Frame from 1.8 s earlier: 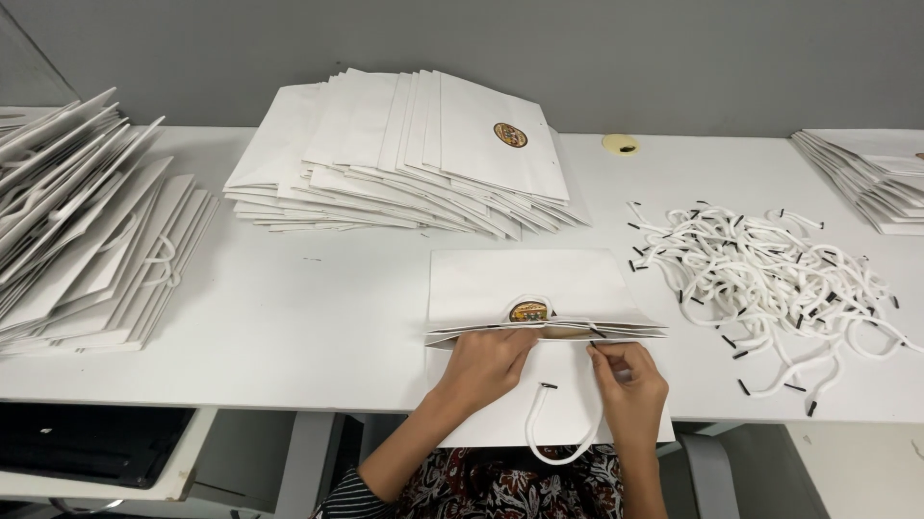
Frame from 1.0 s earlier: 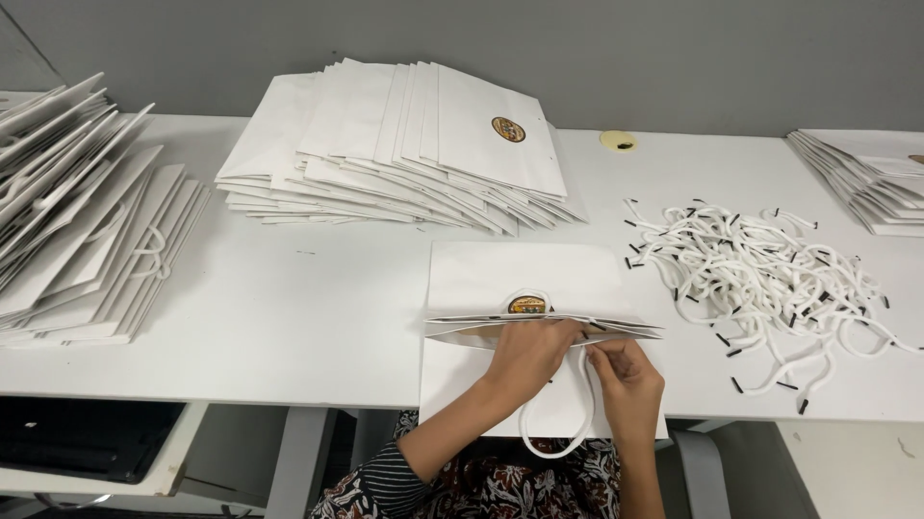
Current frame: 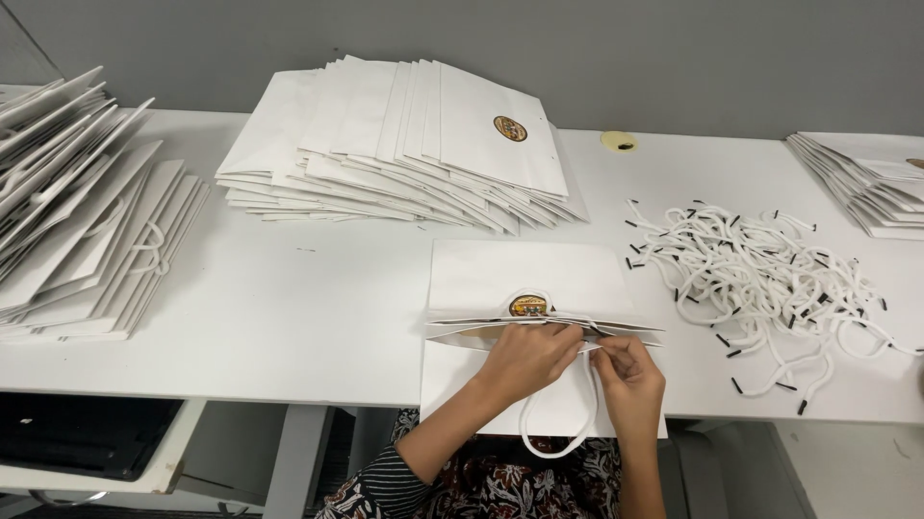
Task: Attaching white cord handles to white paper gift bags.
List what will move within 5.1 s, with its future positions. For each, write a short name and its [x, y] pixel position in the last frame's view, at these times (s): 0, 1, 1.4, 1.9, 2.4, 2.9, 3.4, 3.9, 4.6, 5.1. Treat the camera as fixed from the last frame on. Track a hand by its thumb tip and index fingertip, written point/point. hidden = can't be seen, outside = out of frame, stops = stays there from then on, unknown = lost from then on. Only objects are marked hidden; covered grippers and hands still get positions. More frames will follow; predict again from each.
white cord handle with black tips: [567, 450] [567, 448] [567, 455] [573, 462] [591, 427] [583, 428] [550, 448] [548, 423] [526, 411] [499, 398]
left hand: [579, 347]/[567, 344] [583, 345]/[577, 339] [578, 344]/[573, 335] [552, 348]/[547, 336] [544, 341]/[536, 333] [542, 342]/[541, 321] [536, 363]/[549, 325] [507, 355]/[526, 330] [479, 336]/[486, 331] [479, 329]/[488, 322]
right hand: [598, 351]/[599, 342] [598, 351]/[600, 344] [598, 351]/[599, 345] [589, 360]/[600, 340] [605, 383]/[609, 369] [515, 482]/[496, 460] [531, 410]/[507, 388] [547, 352]/[538, 347] [506, 355]/[498, 347] [491, 341]/[491, 340]

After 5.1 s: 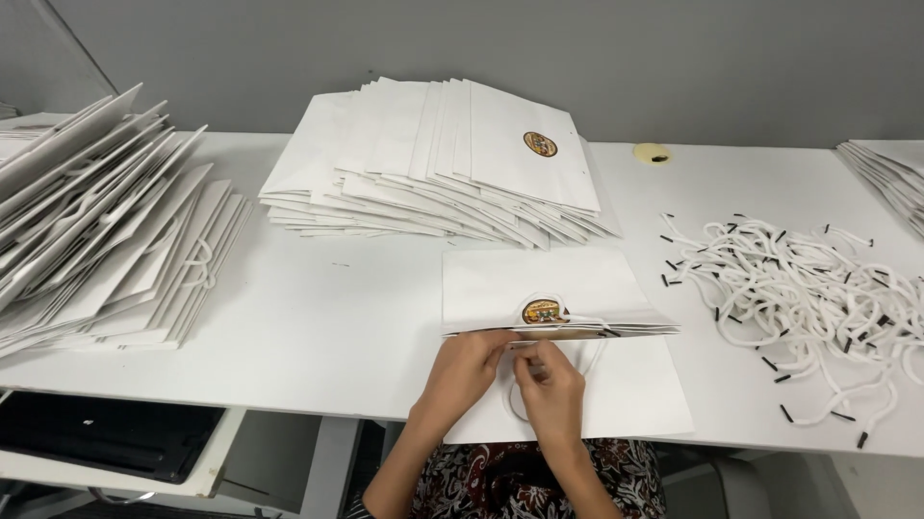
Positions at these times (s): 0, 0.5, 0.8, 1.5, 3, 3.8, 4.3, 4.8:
left hand: [506, 345]/[515, 338] [501, 349]/[521, 334] [496, 353]/[517, 337] [498, 352]/[516, 335] [501, 342]/[505, 328] [487, 347]/[493, 337] [493, 346]/[501, 336] [498, 342]/[500, 336]
right hand: [518, 357]/[518, 356] [515, 355]/[518, 362] [510, 359]/[517, 370] [514, 355]/[523, 365] [516, 358]/[517, 359] [520, 357]/[511, 339] [522, 359]/[507, 348] [520, 356]/[521, 343]

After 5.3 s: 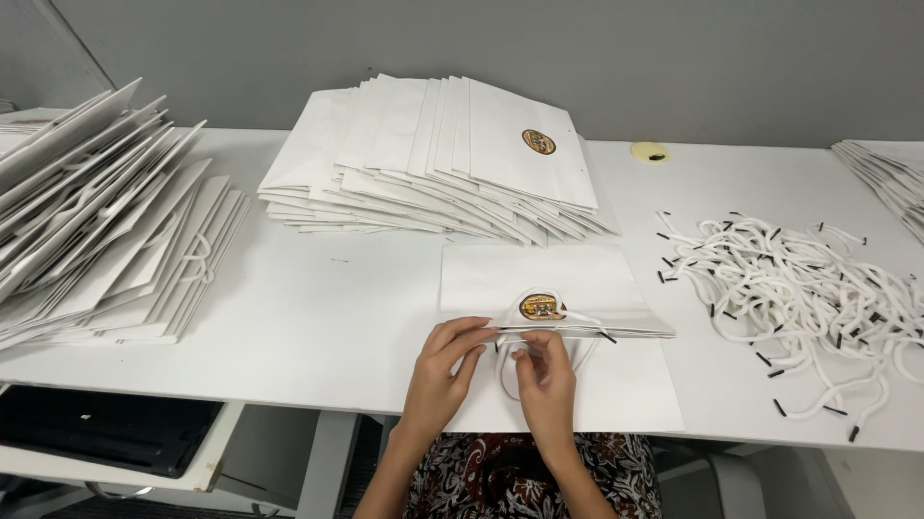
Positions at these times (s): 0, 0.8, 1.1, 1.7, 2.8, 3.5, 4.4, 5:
white cord handle with black tips: [523, 399] [534, 452] [585, 467] [576, 465] [577, 472] [580, 511] [571, 499] [556, 368]
left hand: [483, 351]/[495, 332] [472, 347]/[482, 336] [472, 351]/[482, 337] [493, 367]/[482, 342] [492, 339]/[488, 336] [491, 334]/[484, 332] [492, 347]/[488, 341] [500, 357]/[494, 344]
right hand: [521, 354]/[521, 339] [498, 468]/[502, 462] [555, 488]/[558, 472] [552, 474]/[543, 450] [560, 476]/[555, 446] [566, 515]/[570, 513] [558, 502]/[564, 499] [603, 466]/[595, 458]

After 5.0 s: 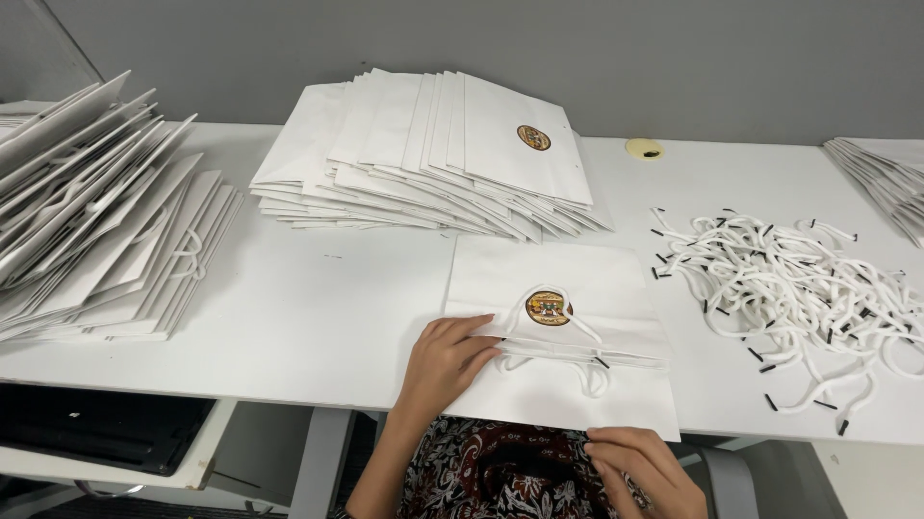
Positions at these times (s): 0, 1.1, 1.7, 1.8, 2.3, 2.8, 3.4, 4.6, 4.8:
white cord handle with black tips: [552, 363] [527, 432] [535, 309] [534, 311] [534, 319] [542, 349] [558, 454] [566, 307] [552, 268]
left hand: [496, 352]/[490, 340] [517, 452]/[505, 439] [534, 306]/[538, 295] [534, 308]/[537, 294] [535, 330]/[545, 289] [563, 355]/[563, 343] [561, 489]/[564, 482] [579, 321]/[584, 307] [560, 267]/[563, 261]
right hand: [599, 460]/[591, 452] [576, 430]/[574, 415] [585, 418]/[588, 413] [585, 418]/[587, 412] [585, 418]/[587, 412] [584, 421]/[586, 415] [577, 438]/[567, 396] [562, 432]/[566, 402] [561, 434]/[564, 403]

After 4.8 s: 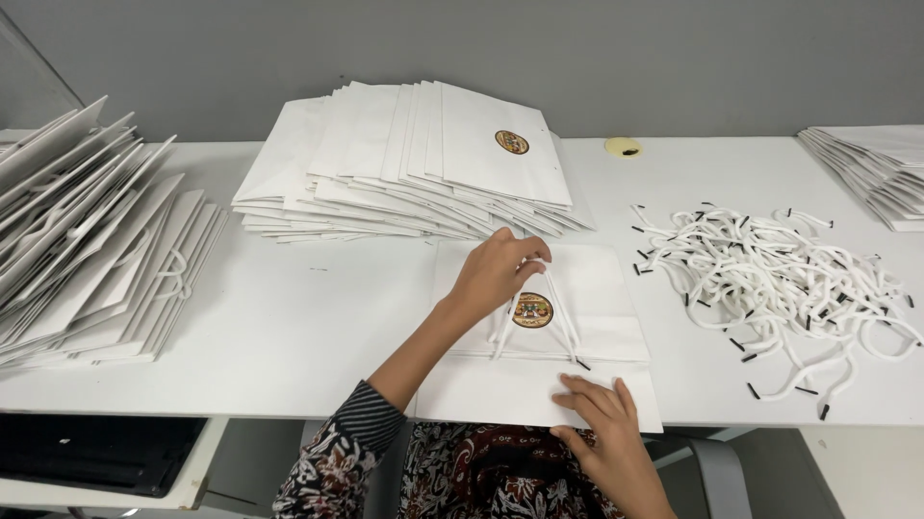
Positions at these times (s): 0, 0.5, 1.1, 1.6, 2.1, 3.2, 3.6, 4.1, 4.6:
white paper gift bag with round logo: [539, 330] [543, 329] [542, 329] [540, 329] [543, 329] [531, 329] [474, 338] [398, 355] [389, 346]
white cord handle with black tips: [536, 267] [535, 280] [524, 326] [528, 323] [533, 291] [316, 309] stops
left hand: [543, 265]/[546, 259] [542, 282]/[542, 280] [540, 278]/[538, 275] [525, 329]/[522, 323] [536, 291]/[534, 288] [445, 352]/[423, 314] [402, 358]/[376, 331] [510, 458]/[504, 367] [484, 439]/[492, 370]
right hand: [552, 430]/[553, 400] [553, 430]/[554, 400] [553, 431]/[556, 398] [553, 429]/[556, 396] [552, 428]/[556, 397] [616, 399]/[636, 369] [566, 414]/[579, 388] [512, 447]/[512, 407] [515, 446]/[507, 410]

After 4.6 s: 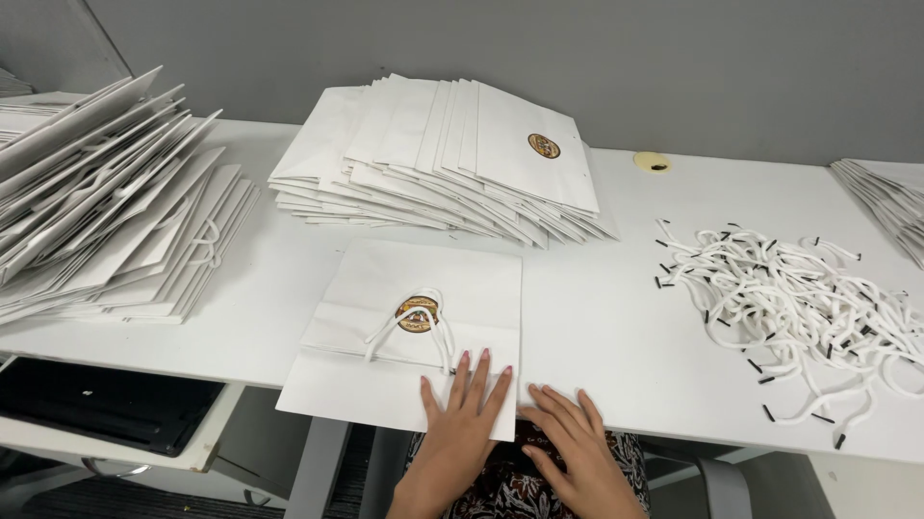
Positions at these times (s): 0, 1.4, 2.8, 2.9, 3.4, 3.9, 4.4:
white paper gift bag with round logo: [411, 334] [335, 310] stops
white paper gift bag with round logo: [536, 148] [536, 148] [585, 375] [580, 364] [564, 355] [569, 356] [567, 345]
left hand: [494, 437]/[508, 370] [511, 230]/[506, 177] [453, 308]/[463, 303] [447, 307]/[456, 300] [536, 395]/[526, 345] [535, 396]/[529, 347] [534, 461]/[573, 412]
right hand: [524, 448]/[519, 411] [528, 444]/[520, 415] [739, 422]/[786, 405] [700, 414]/[736, 391] [659, 407]/[648, 394] [740, 392]/[746, 385] [759, 381]/[758, 378]

